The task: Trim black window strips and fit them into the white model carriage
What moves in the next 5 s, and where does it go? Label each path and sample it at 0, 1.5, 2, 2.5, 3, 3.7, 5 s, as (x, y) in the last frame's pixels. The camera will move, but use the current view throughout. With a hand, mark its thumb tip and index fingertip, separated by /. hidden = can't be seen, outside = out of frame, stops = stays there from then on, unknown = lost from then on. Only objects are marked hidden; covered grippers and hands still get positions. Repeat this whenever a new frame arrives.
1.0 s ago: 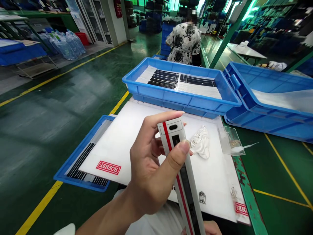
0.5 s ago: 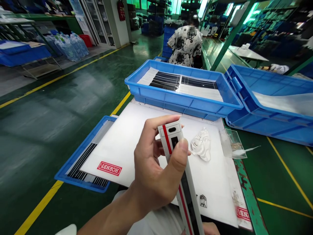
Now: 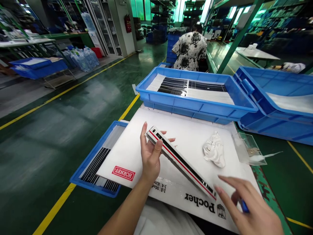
white model carriage with red stripe: (180, 163) (145, 141) (142, 143) (137, 141) (136, 141) (140, 142) (139, 142)
blue craft knife: (244, 205) (152, 132) (147, 129) (145, 132) (145, 131) (146, 134) (144, 133)
black window strip: (181, 159) (143, 137) (146, 142) (139, 138) (138, 138) (142, 139) (141, 139)
left hand: (159, 139)/(145, 124) (137, 142)/(127, 131) (134, 140)/(128, 132) (132, 142)/(127, 134) (130, 141)/(125, 133) (128, 143)/(123, 133) (127, 142)/(122, 132)
right hand: (212, 190)/(214, 179) (144, 140)/(142, 136) (140, 139)/(138, 135) (137, 141)/(138, 138) (138, 140)/(137, 137) (142, 140)/(140, 137) (143, 140)/(142, 137)

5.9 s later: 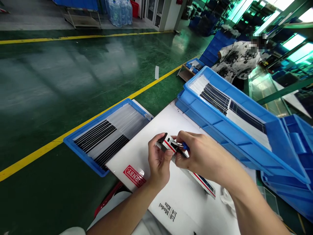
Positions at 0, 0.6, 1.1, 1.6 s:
white model carriage with red stripe: (188, 164) (187, 161) (191, 164) (219, 177)
blue craft knife: (185, 146) (205, 145) (249, 168) outside
black window strip: (187, 160) (196, 164) (227, 176) (277, 195)
left hand: (169, 150)/(164, 136) (165, 139)/(160, 131) (167, 138)/(162, 132) (240, 220)/(243, 204)
right hand: (182, 154)/(184, 152) (196, 149)/(192, 148) unknown

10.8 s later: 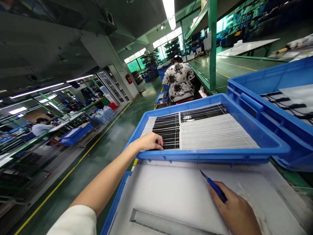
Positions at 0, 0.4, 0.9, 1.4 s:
black window strip: (166, 148) (166, 148) (166, 148) (160, 149)
left hand: (164, 148)/(162, 146) (164, 151)/(164, 149) (163, 148)/(163, 149) (146, 146)/(144, 146)

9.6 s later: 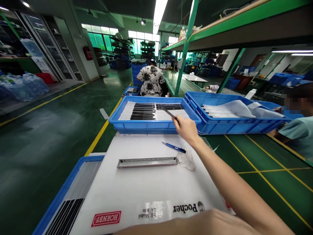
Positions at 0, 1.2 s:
black window strip: (171, 114) (167, 157)
right hand: (172, 121)/(175, 121) (184, 173)/(180, 171)

